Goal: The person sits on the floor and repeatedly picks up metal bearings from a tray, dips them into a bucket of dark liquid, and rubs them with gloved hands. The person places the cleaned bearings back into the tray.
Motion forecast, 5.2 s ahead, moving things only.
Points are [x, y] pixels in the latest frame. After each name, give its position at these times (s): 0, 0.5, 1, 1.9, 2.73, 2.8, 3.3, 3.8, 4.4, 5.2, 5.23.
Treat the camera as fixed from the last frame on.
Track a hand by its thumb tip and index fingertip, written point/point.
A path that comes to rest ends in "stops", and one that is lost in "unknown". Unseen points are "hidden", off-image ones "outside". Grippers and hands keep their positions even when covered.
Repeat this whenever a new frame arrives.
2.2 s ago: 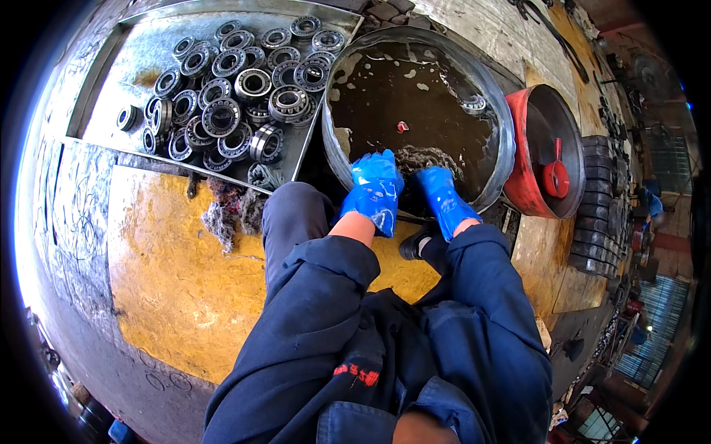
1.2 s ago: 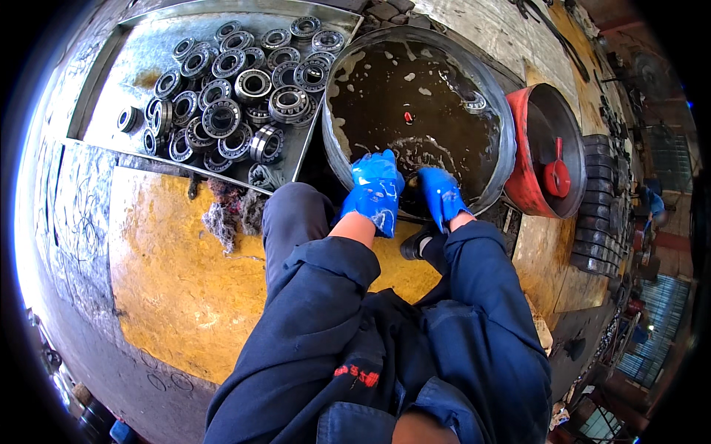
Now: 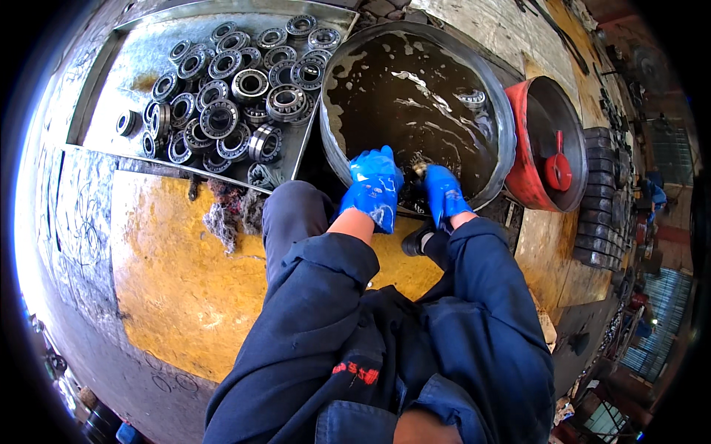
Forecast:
steel roller bearing: [419, 171] [411, 174] [409, 173] [418, 171] [410, 173] [411, 176] [409, 170] [408, 171] [401, 172] [431, 146] [430, 144]
left hand: [390, 171]/[379, 156] [383, 171]/[372, 157] [390, 171]/[378, 156] [387, 171]/[375, 158] [385, 171]/[374, 157] [389, 170]/[377, 156] [387, 170]/[375, 157] [383, 171]/[371, 158] [384, 170]/[375, 154] [376, 169]/[364, 155] [376, 169]/[364, 155]
right hand: [413, 177]/[411, 174] [411, 177]/[413, 175] [411, 183]/[412, 176] [412, 180]/[413, 177] [409, 176]/[413, 174] [412, 177]/[413, 176] [407, 179]/[409, 174] [400, 177]/[402, 175] [396, 182]/[398, 179] [448, 150]/[440, 150] [448, 149]/[440, 149]

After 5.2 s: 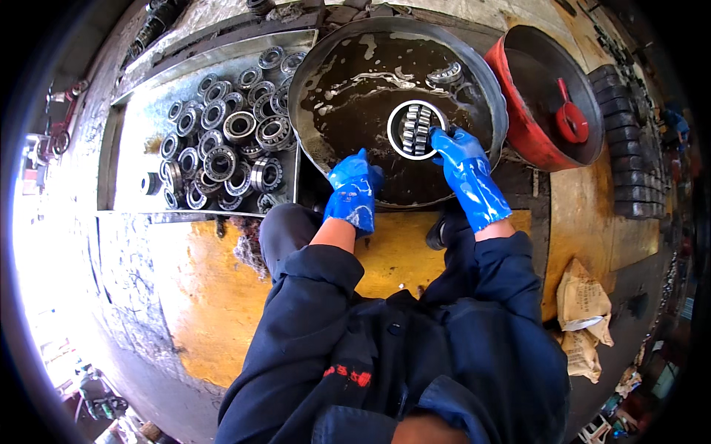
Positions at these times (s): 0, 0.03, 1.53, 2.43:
steel roller bearing: [418, 130] [417, 128] [391, 130] [405, 122]
left hand: [376, 167]/[363, 155] [376, 167]/[364, 156] [360, 94]/[391, 106] [371, 93]/[385, 102]
right hand: [434, 129]/[431, 132] [434, 129]/[431, 131] [416, 124]/[406, 126] [438, 108]/[427, 114]

